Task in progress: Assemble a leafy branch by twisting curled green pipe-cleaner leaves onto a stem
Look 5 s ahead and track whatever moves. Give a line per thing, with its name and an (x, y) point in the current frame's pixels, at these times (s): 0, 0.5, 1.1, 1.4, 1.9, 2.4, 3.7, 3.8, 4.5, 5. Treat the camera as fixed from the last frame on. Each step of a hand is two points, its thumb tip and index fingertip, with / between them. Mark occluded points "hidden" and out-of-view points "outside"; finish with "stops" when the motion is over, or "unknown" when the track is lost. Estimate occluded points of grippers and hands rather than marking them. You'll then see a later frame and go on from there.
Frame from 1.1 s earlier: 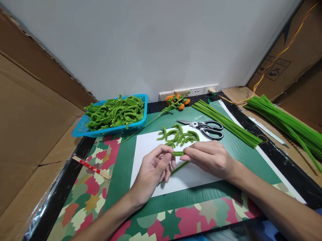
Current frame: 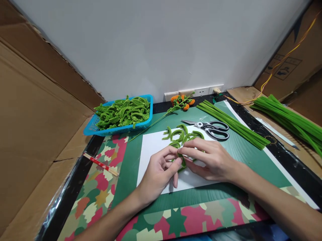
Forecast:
left hand: (185, 157)/(183, 159) (184, 154)/(182, 154) (181, 152)/(179, 154) (182, 153)/(182, 155) (182, 155)/(180, 157) (180, 156)/(180, 156) (180, 159)/(180, 158) (176, 163)/(181, 161) (181, 158)/(184, 158) (174, 162)/(183, 161)
right hand: (186, 158)/(179, 153) (188, 154)/(186, 156) (187, 154)/(186, 152) (190, 152)/(185, 154) (186, 156)/(186, 161) (186, 153)/(185, 158) (187, 157)/(185, 161) (182, 159)/(185, 164) (189, 159)/(183, 160) (180, 160)/(186, 164)

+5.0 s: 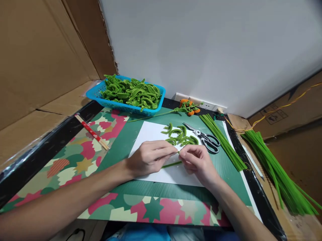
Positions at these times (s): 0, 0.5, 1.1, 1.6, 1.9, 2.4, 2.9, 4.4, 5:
left hand: (171, 154)/(179, 156) (177, 152)/(180, 154) (181, 158)/(182, 162) (177, 157)/(182, 161) (183, 159)/(183, 162) (173, 156)/(183, 157) (179, 150)/(178, 149) (176, 154)/(174, 159) (175, 154)/(175, 158)
right hand: (179, 154)/(180, 160) (184, 152)/(182, 159) (188, 157)/(185, 162) (184, 155)/(186, 166) (184, 158)/(183, 165) (179, 149)/(182, 165) (182, 148)/(180, 151) (184, 150)/(183, 159) (184, 151)/(184, 159)

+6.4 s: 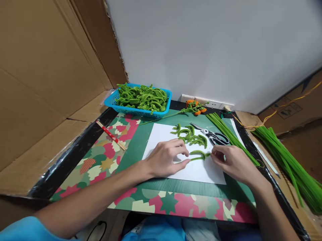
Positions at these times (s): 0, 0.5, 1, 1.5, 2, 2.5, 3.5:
curled green pipe-cleaner leaf: (207, 155) (201, 154) (199, 154) (199, 155) (199, 155) (196, 157) (201, 150)
left hand: (188, 158)/(187, 157) (181, 162)/(181, 164) (181, 156)/(180, 160) (176, 140)/(174, 146) (177, 143)/(175, 149) (177, 144)/(175, 150) (181, 147)/(177, 153)
right hand: (213, 155)/(216, 161) (202, 156)/(207, 164) (202, 154)/(208, 157) (204, 157)/(204, 161) (204, 157)/(205, 160) (199, 158)/(201, 159) (203, 153)/(203, 145)

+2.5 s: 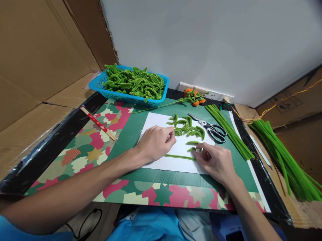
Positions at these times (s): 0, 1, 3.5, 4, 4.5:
curled green pipe-cleaner leaf: (192, 149) (197, 142) hidden hidden hidden
left hand: (173, 136)/(170, 142) (176, 139)/(173, 145) (181, 135)/(180, 137) unknown
right hand: (195, 151)/(197, 151) (199, 145)/(199, 137) (193, 134)/(192, 133) (195, 133)/(193, 133) (191, 137)/(185, 135)

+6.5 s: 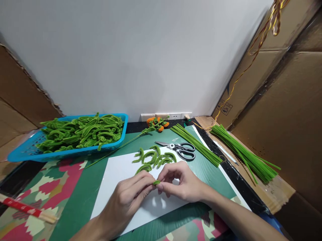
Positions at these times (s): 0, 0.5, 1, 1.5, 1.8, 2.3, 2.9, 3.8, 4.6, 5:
left hand: (150, 185)/(158, 190) (152, 185)/(159, 194) (151, 185)/(162, 188) (151, 187)/(159, 191) (151, 189)/(161, 190) (150, 189)/(160, 191) (152, 186)/(158, 192) (152, 185)/(155, 184) (153, 184)/(154, 187) (155, 181)/(153, 187)
right hand: (153, 196)/(159, 188) (156, 192)/(160, 184) (156, 187)/(161, 176) (156, 191)/(164, 183) (155, 190)/(163, 185) (156, 191)/(159, 188) (154, 189)/(155, 182) (160, 178)/(156, 178) (165, 181)/(158, 183) (167, 182)/(160, 187)

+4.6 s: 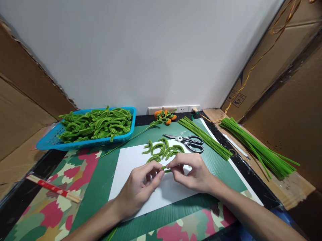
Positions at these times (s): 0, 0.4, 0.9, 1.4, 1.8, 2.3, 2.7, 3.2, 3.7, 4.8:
left hand: (162, 173)/(163, 176) (164, 170)/(162, 176) (164, 169)/(163, 169) (162, 171)/(165, 165) (161, 171)/(163, 168) (163, 169)/(163, 169) (163, 169)/(163, 169) (163, 167)/(162, 164) (164, 169)/(164, 166) (166, 170)/(164, 173)
right hand: (174, 171)/(167, 172) (175, 171)/(169, 176) (173, 167)/(165, 166) (170, 171)/(165, 168) (170, 173)/(166, 171) (168, 174)/(166, 173) (169, 172)/(166, 172) (169, 171)/(166, 166) (169, 170)/(166, 167) (173, 168)/(170, 172)

